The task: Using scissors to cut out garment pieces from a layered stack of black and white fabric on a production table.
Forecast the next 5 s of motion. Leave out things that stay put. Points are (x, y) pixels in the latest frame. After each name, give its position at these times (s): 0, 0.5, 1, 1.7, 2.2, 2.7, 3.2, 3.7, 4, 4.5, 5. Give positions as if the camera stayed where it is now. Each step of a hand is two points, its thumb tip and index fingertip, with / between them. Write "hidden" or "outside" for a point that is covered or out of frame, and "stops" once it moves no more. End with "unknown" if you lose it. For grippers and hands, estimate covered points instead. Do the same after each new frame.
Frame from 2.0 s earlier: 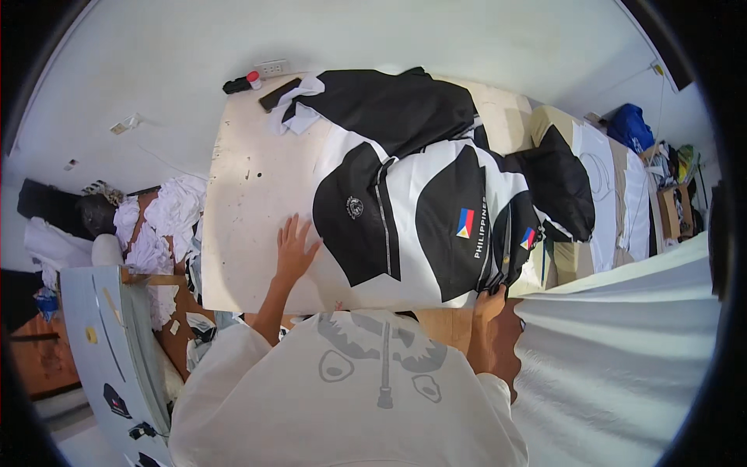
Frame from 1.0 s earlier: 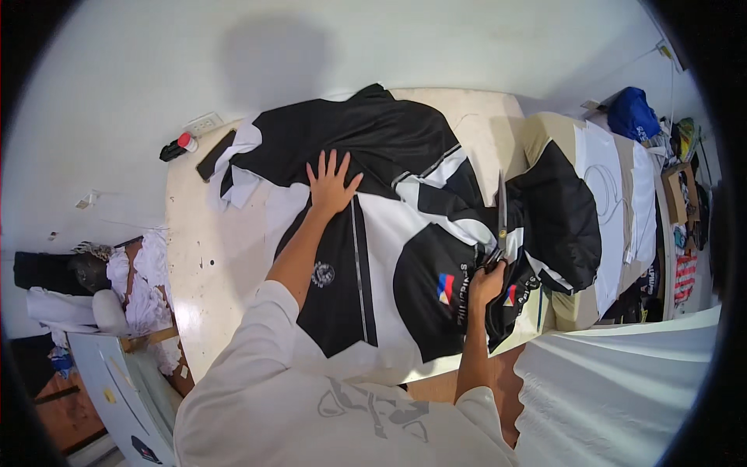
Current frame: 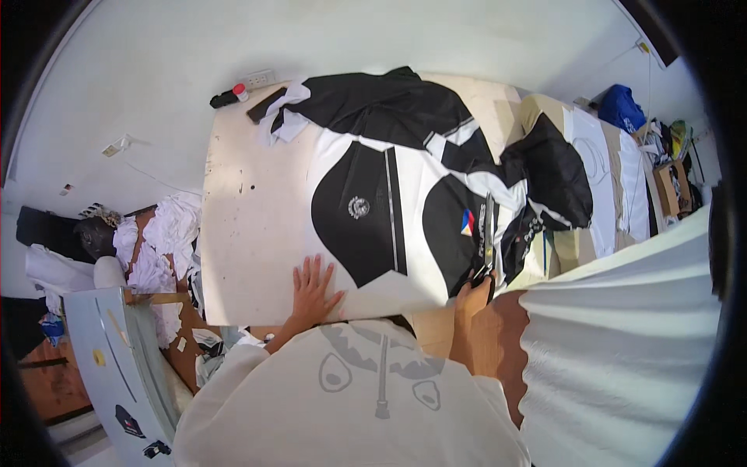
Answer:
large black-handled scissors: (487, 251) (469, 275) (483, 260) (478, 273) (409, 362) (409, 363) (405, 361) (413, 351) (413, 341) (416, 355) (412, 338)
large black and white printed fabric sheet: (453, 152) (464, 236) stops
black sleeve piece with round logo: (358, 210) (369, 224) stops
left hand: (341, 293)/(330, 264) (339, 270)/(334, 242) (337, 191)/(331, 170) (345, 201)/(336, 178) (331, 268)/(323, 243) (334, 273)/(327, 245) unknown
right hand: (474, 275)/(489, 272) (457, 308)/(469, 302) (463, 287)/(472, 287) (461, 297)/(466, 304) (400, 389)/(400, 395) (400, 387)/(396, 398) (394, 389)/(394, 394) (403, 375)/(406, 385) (404, 368)/(406, 378) (407, 384)/(411, 391) (401, 362)/(404, 373)

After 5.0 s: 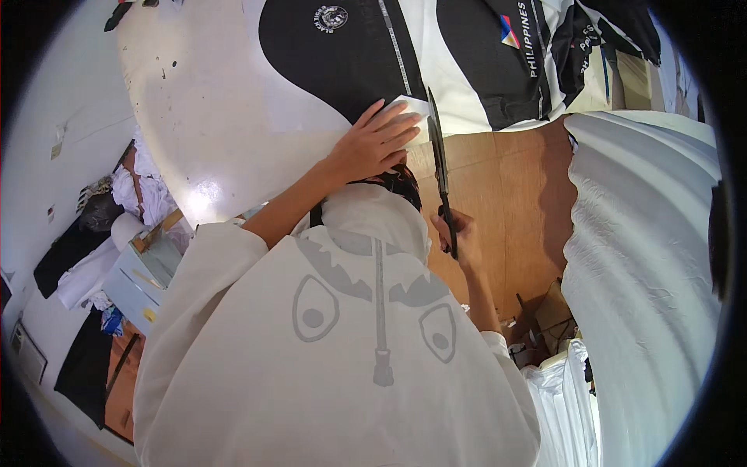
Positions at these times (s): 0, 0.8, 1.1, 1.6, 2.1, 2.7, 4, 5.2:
large black-handled scissors: (442, 177) (442, 162) (439, 150) (438, 128) (437, 129) (429, 107) (422, 73) (410, 31)
right hand: (432, 215)/(439, 229) (431, 201)/(441, 217) (427, 189)/(441, 208) (428, 169)/(440, 190) (428, 170)/(439, 191) (417, 142)/(430, 168) (412, 109)/(421, 135) (406, 59)/(422, 92)

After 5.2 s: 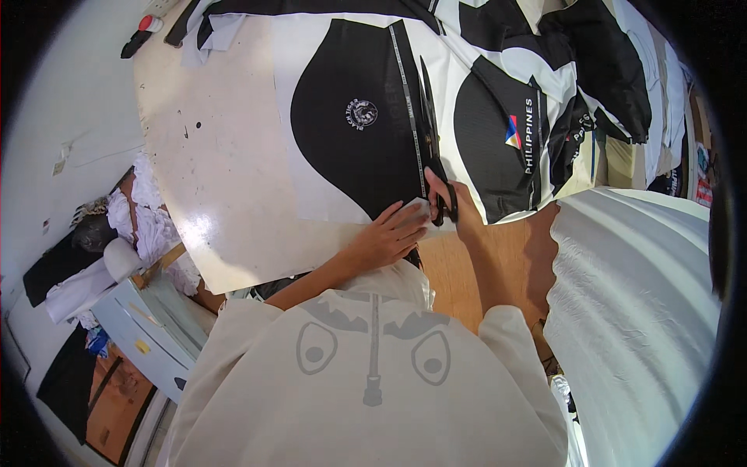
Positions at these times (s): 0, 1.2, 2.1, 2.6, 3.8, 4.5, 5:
large black-handled scissors: (433, 140) (429, 107) (429, 95) (470, 94) (478, 59) (484, 55) (477, 44)
left hand: (411, 247)/(426, 232) (411, 249)/(425, 230) (414, 248)/(425, 231) (390, 138)/(359, 108) (385, 153)/(351, 121) (385, 148)/(352, 118) unknown
right hand: (428, 171)/(437, 199) (419, 132)/(435, 158) (420, 116)/(433, 141) (489, 119)/(500, 140) (508, 82)/(527, 91) (513, 79)/(533, 83) (512, 62)/(530, 66)

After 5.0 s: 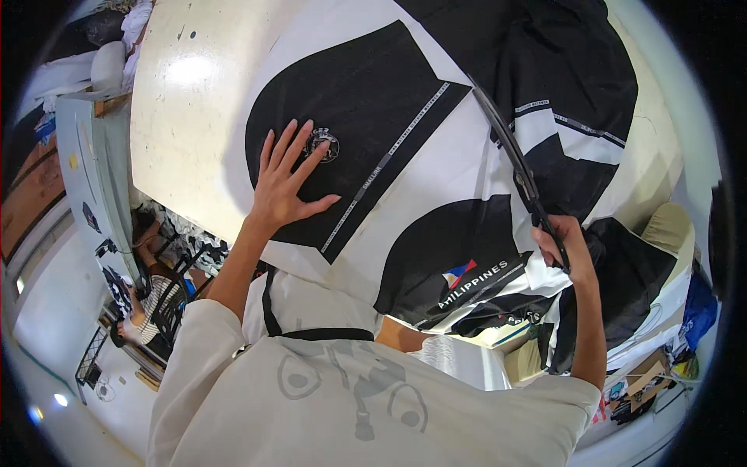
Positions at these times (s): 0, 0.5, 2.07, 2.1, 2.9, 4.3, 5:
large black-handled scissors: (524, 177) (524, 163) (503, 120) (501, 118) (473, 78) (441, 41) (430, 33)
right hand: (530, 229)/(542, 245) (530, 216)/(545, 230) (511, 168)/(534, 194) (510, 166)/(533, 192) (496, 125)/(512, 150) (459, 80)/(486, 109) (441, 69)/(469, 104)

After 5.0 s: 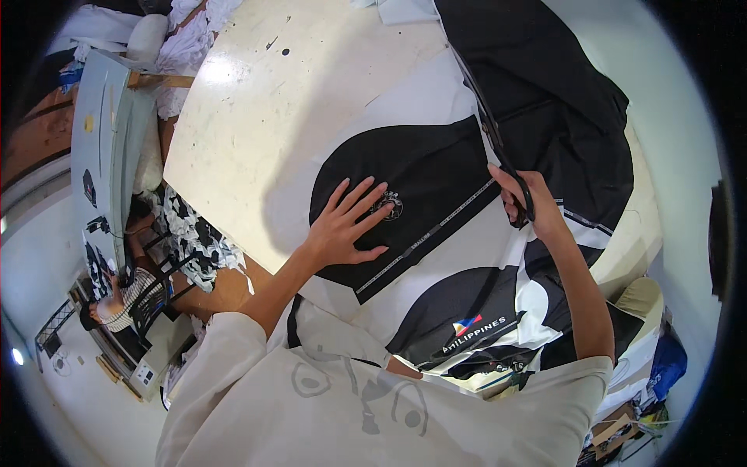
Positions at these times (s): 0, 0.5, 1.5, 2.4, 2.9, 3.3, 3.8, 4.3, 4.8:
large black-handled scissors: (495, 135) (480, 253) (428, 364) (483, 315) (469, 326) (484, 339) (566, 251) (491, 323) (471, 325)
large black and white printed fabric sheet: (570, 222) (570, 222) (570, 222) (544, 204) (523, 202) (456, 234) (445, 199) (446, 202) (448, 196)
black sleeve piece with round logo: (394, 201) (374, 192) hidden hidden hidden hidden hidden hidden hidden
left hand: (384, 245)/(392, 205) (361, 225)/(356, 196) (416, 285)/(436, 255) (430, 109)/(442, 90) (384, 151)/(390, 102) (279, 164)/(268, 131) (335, 3)/outside (437, 60)/(433, 34) (581, 175)/(579, 160)
right hand: (496, 168)/(508, 198) (463, 288)/(462, 309) (404, 369)/(398, 379) (437, 322)/(441, 324) (438, 338)/(453, 347) (458, 337)/(469, 347) (529, 266)/(534, 270) (458, 317)/(464, 329) (432, 325)/(450, 334)

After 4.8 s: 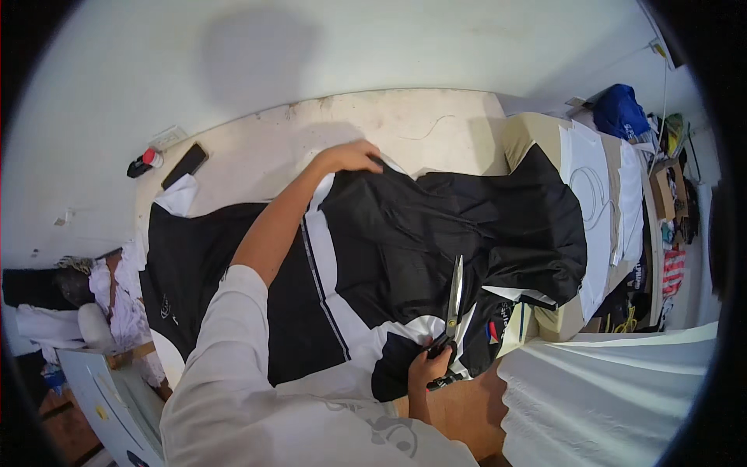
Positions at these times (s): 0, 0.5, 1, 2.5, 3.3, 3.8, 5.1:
large black-handled scissors: (451, 319) (450, 317) (450, 315) (481, 343) (355, 439) (353, 443) (337, 440)
large black and white printed fabric sheet: (353, 271) (343, 251) (343, 247) (345, 259) stops
left hand: (372, 167)/(364, 161) (293, 170)/(286, 164) (267, 176)/(259, 166) (237, 321)/(209, 298) (218, 334)/(196, 316) unknown
right hand: (427, 348)/(445, 339) (429, 346)/(443, 339) (429, 343)/(444, 336) (443, 367)/(451, 363) (347, 463)/(350, 464) (342, 464)/outside (329, 461)/(330, 465)

